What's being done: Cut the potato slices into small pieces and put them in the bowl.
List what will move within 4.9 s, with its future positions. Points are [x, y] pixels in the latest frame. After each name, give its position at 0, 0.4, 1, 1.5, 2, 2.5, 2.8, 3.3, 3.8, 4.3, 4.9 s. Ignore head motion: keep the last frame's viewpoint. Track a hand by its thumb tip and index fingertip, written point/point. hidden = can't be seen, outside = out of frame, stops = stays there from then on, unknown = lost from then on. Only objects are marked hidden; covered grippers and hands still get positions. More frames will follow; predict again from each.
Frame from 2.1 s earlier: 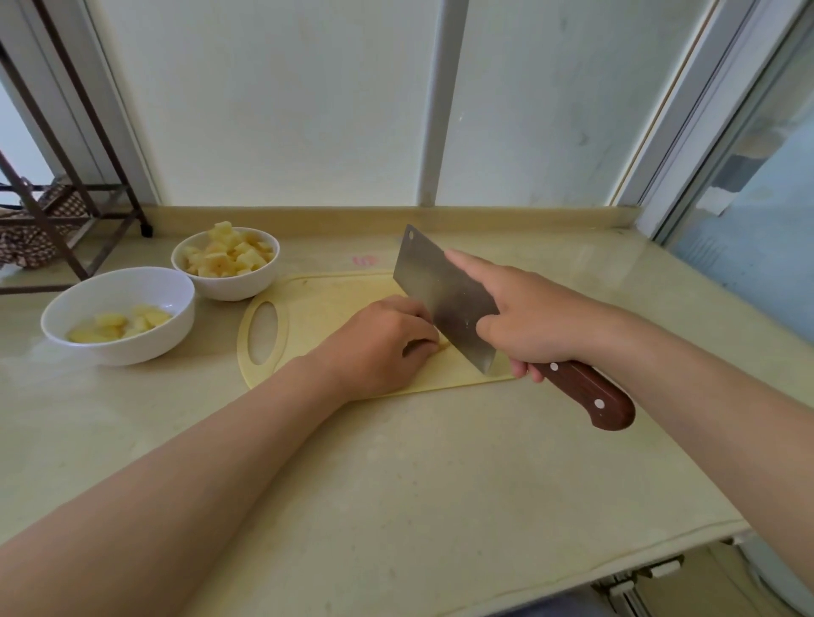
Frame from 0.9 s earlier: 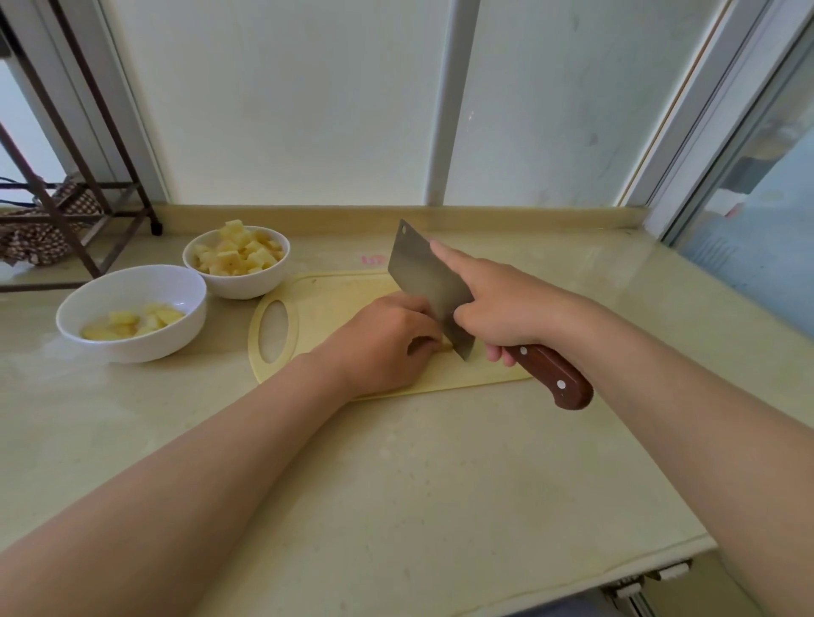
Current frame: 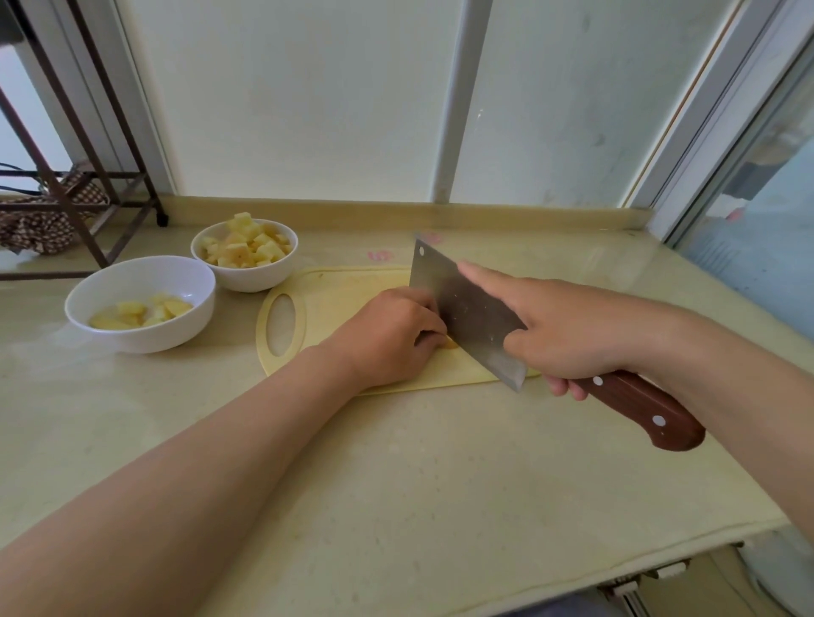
cleaver with brown wooden handle: [493, 328] [447, 302] [461, 305] [469, 316] [438, 295] [540, 310] [516, 309] [481, 288] [526, 308] [530, 341] [489, 339]
left hand: [440, 337]/[445, 340] [439, 338]/[444, 338] [426, 332]/[432, 336] [425, 333]/[432, 334] [424, 335]/[431, 338] [438, 332]/[429, 311] [430, 315]/[433, 285] [402, 253]/[439, 265] [417, 291]/[424, 271] [412, 299]/[419, 284] [424, 334]/[439, 309]
right hand: [516, 326]/[455, 249] [467, 314]/[428, 232] [484, 311]/[437, 228] [496, 319]/[439, 238] [465, 298]/[421, 222] [559, 331]/[544, 262] [534, 327]/[518, 271] [493, 311]/[483, 245] [545, 327]/[529, 252] [548, 364]/[527, 313] [509, 350]/[485, 296]

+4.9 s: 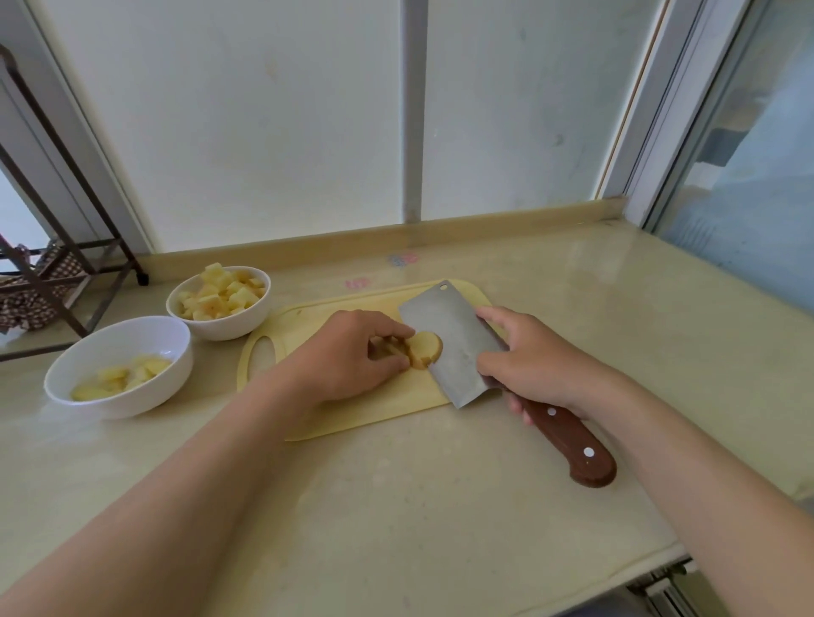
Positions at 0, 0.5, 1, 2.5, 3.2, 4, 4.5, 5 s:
cleaver with brown wooden handle: [467, 354] [458, 340] [455, 333] [468, 322] [467, 349] [425, 313] [438, 330] [437, 337]
left hand: [403, 357]/[415, 330] [409, 361]/[419, 328] [409, 360]/[423, 327] [424, 356]/[425, 351] [420, 354]/[419, 361] [405, 359]/[404, 370] [406, 356]/[408, 364] [407, 356]/[409, 364]
right hand: [487, 363]/[458, 312] [477, 346]/[444, 292] [479, 336]/[426, 286] [488, 312]/[446, 249] [486, 340]/[429, 286] [456, 323]/[403, 250] [470, 342]/[409, 265] [468, 350]/[405, 271]

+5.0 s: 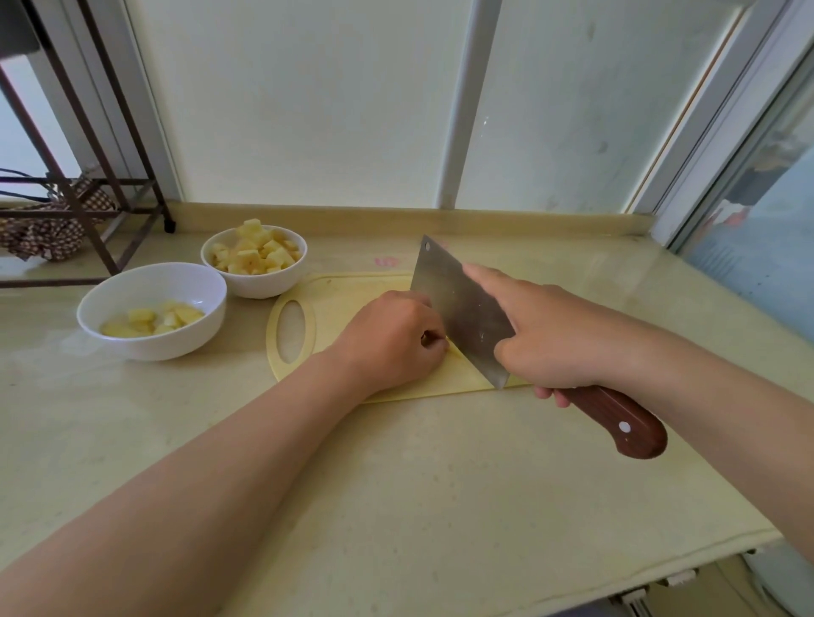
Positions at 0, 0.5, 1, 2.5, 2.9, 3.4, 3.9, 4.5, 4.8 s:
cleaver with brown wooden handle: [480, 323] [450, 299] [457, 309] [516, 342] [490, 335] [487, 336] [486, 337] [480, 337] [472, 332]
left hand: [440, 339]/[439, 348] [429, 341]/[432, 347] [425, 339]/[427, 348] [452, 330]/[441, 286] [465, 321]/[446, 332] [471, 322]/[444, 307] [466, 321]/[438, 320] [462, 320]/[458, 313] [456, 312]/[449, 313]
right hand: [511, 339]/[455, 253] [479, 321]/[435, 237] [488, 323]/[437, 238] [528, 362]/[515, 303] [482, 353]/[480, 325] [487, 360]/[484, 308] [486, 361]/[488, 309] [475, 356]/[475, 297] [474, 356]/[471, 299]

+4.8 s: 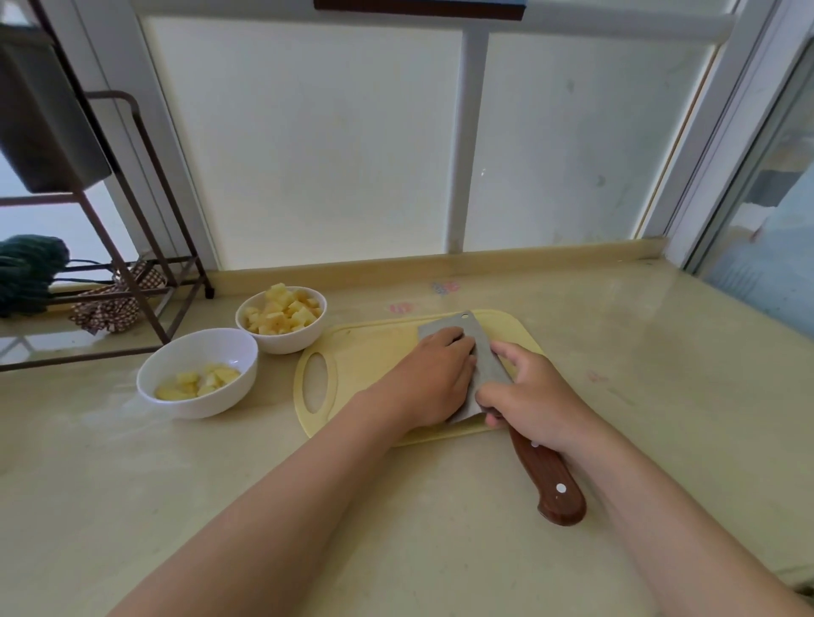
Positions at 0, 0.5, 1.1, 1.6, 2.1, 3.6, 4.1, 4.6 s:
cleaver with brown wooden handle: [481, 373] [434, 338] [251, 327] [291, 323] [258, 345] [490, 394] [461, 404] [452, 378]
potato slices: hidden hidden [215, 311] [202, 380] stops
left hand: [465, 355]/[460, 354] [420, 311]/[418, 315] [211, 318]/[223, 321] [245, 289]/[213, 286] [198, 326]/[186, 303] [397, 392]/[405, 369] [414, 386]/[416, 381] [418, 343]/[422, 326]
right hand: [484, 396]/[479, 340] [435, 357]/[432, 296] [271, 337]/[255, 310] [310, 332]/[285, 302] [282, 354]/[258, 313] [504, 410]/[487, 377] [476, 423]/[458, 371] [462, 397]/[450, 337]

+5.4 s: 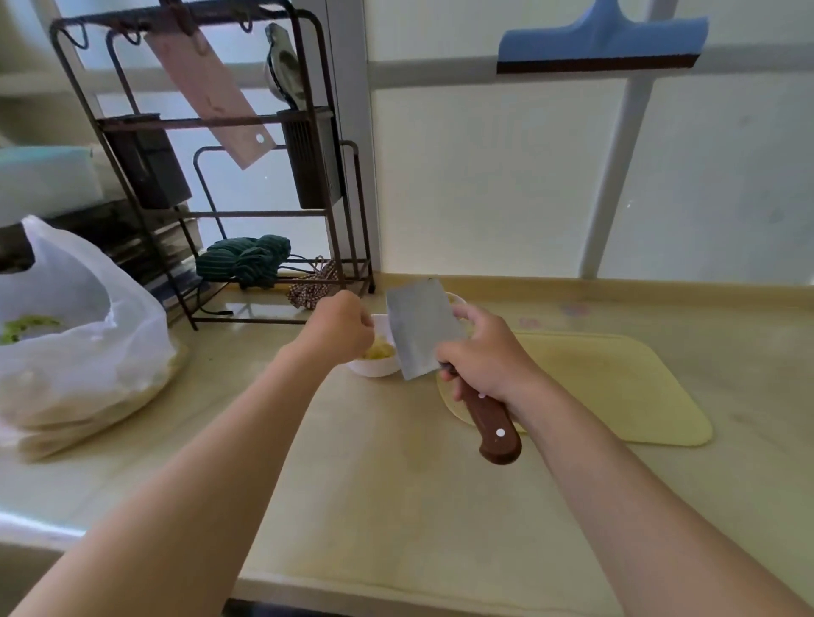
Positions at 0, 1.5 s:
cleaver with brown wooden handle: [429, 338] [609, 381]
left hand: [358, 328]/[363, 344] [538, 367]/[537, 354]
right hand: [449, 354]/[442, 307] [632, 374]/[651, 382]

